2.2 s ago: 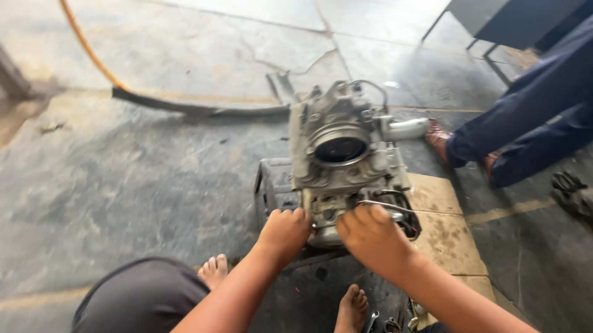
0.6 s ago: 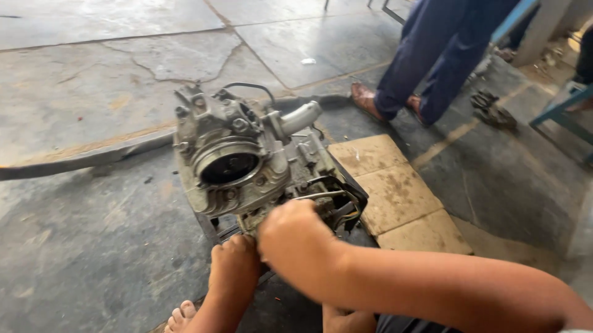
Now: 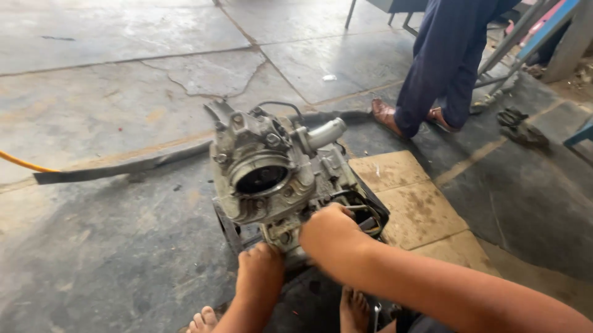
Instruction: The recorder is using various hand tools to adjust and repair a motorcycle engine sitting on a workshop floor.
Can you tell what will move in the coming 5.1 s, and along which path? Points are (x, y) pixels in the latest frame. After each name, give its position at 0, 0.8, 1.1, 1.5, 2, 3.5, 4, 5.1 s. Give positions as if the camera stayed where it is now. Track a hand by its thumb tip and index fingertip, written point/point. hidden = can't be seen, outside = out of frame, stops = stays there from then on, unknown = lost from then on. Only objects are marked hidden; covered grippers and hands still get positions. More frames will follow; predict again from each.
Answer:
silver double-ended ring spanner: hidden hidden hidden hidden hidden (316, 230) (307, 234) (299, 234)
left hand: (272, 262)/(267, 257) (268, 268)/(263, 259) (274, 264)/(268, 257) (271, 265)/(266, 257) (273, 266)/(268, 259) (261, 270)/(261, 262) (269, 250)/(263, 247) (279, 246)/(265, 234)
right hand: (305, 282)/(321, 257) (281, 289)/(283, 248) (298, 273)/(309, 242) (297, 252)/(302, 222) (329, 248)/(326, 231) (313, 236)/(326, 220) (348, 192)/(336, 231) (321, 198)/(331, 233)

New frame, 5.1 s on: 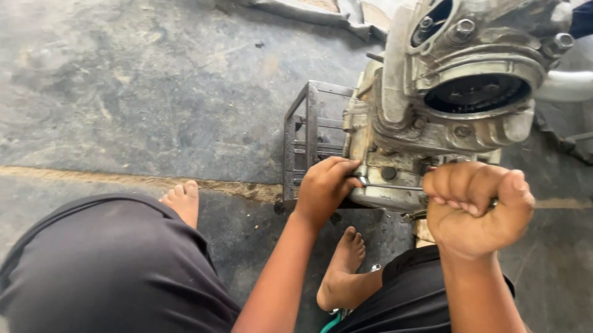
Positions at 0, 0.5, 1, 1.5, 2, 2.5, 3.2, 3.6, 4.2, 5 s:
silver double-ended ring spanner: (431, 191) (419, 191) (419, 185) (425, 188) (428, 194) (425, 195) (424, 200) (392, 194) (441, 204) (443, 197)
left hand: (362, 181)/(357, 160) (356, 183)/(353, 162) (357, 179)/(352, 158) (360, 180)/(354, 160) (362, 182)/(355, 163) (363, 187)/(358, 164) (366, 193)/(358, 172) (370, 194)/(362, 173) (373, 187)/(366, 173) (377, 189)/(363, 164)
right hand: (522, 173)/(476, 216) (492, 171)/(468, 215) (485, 175)/(460, 214) (480, 176)/(457, 216) (475, 181)/(455, 215) (474, 181)/(459, 216) (469, 199)/(465, 230) (393, 196)/(406, 215) (523, 204)/(502, 227) (552, 202)/(504, 222)

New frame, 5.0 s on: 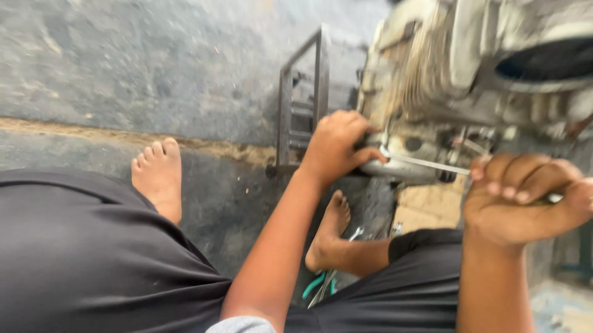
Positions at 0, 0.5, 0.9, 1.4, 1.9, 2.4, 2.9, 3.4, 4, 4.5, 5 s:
silver double-ended ring spanner: (461, 171) (480, 159) (477, 162) (483, 159) (484, 150) (468, 148) (467, 124) (458, 124) (459, 125) (470, 128) (478, 125)
left hand: (387, 156)/(375, 126) (390, 142)/(386, 118) (393, 143)/(389, 118) (391, 142)/(388, 119) (397, 134)/(392, 112) (394, 132)/(397, 97) (402, 129)/(405, 98) (403, 127)/(398, 104) (398, 119)/(396, 96) (392, 123)/(386, 100) (391, 129)/(390, 104)
right hand: (592, 185)/(526, 204) (556, 138)/(585, 128) (437, 178)/(497, 167) (442, 175)/(522, 192) (441, 156)/(510, 174) (486, 158)/(491, 155) (490, 138)/(484, 132) (476, 138)/(478, 141) (415, 182)/(415, 134) (426, 164)/(474, 134) (436, 148)/(510, 128)

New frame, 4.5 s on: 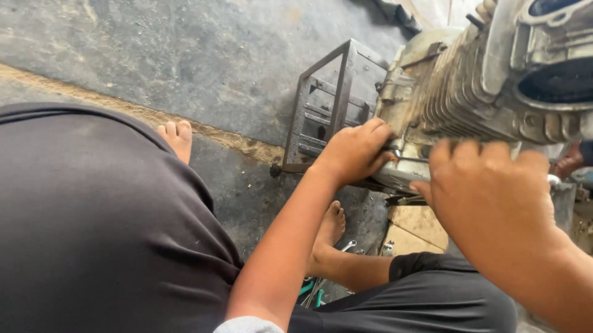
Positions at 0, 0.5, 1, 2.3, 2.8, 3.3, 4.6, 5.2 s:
silver double-ended ring spanner: (459, 166) (466, 164) (459, 173) hidden hidden hidden (502, 172) (449, 134)
left hand: (392, 158)/(389, 138) (391, 163)/(392, 142) (387, 166)/(386, 144) outside/(590, 104) outside/(591, 95) outside/(592, 101) (537, 23)/outside (539, 2)/outside
right hand: (422, 193)/(462, 171) (431, 179)/(490, 168) (523, 178)/(499, 214) unknown

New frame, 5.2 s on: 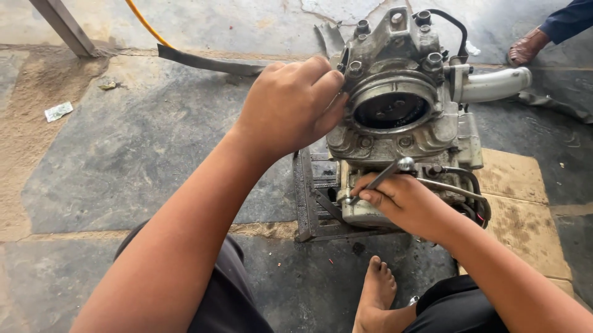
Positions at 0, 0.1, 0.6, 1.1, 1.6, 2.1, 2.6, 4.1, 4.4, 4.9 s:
silver double-ended ring spanner: (380, 179) (383, 181) (469, 138) (461, 147) (484, 138) (485, 130) (487, 112) (472, 144) (482, 157) (417, 185)
left hand: (343, 94)/(336, 84) (343, 96)/(336, 82) (347, 109)/(340, 97) (392, 128)/(395, 71) (391, 124)/(393, 76) (398, 115)/(396, 73) (398, 106)/(393, 68) (421, 114)/(408, 66) (410, 109)/(399, 71) (392, 110)/(400, 59)
right hand: (361, 196)/(355, 191) (363, 196)/(358, 192) (476, 149)/(463, 176) (459, 152)/(465, 136) (478, 144)/(494, 142) (496, 145)/(506, 143) (505, 141)/(511, 129) (465, 150)/(481, 155) (474, 163)/(483, 155) (420, 192)/(409, 194)

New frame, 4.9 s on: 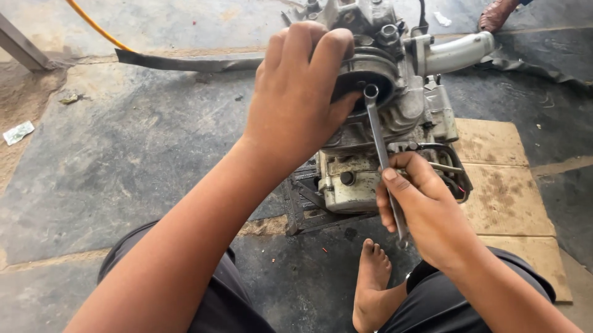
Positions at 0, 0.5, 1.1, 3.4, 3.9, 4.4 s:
silver double-ended ring spanner: (385, 165) (375, 181) (388, 178) (432, 119) (433, 105) (434, 93)
left hand: (349, 92)/(345, 38) (339, 84)/(341, 45) (337, 79)/(337, 53) unknown
right hand: (388, 171)/(380, 174) (387, 181)/(365, 163) (398, 183)/(382, 180) (441, 141)/(445, 134) unknown

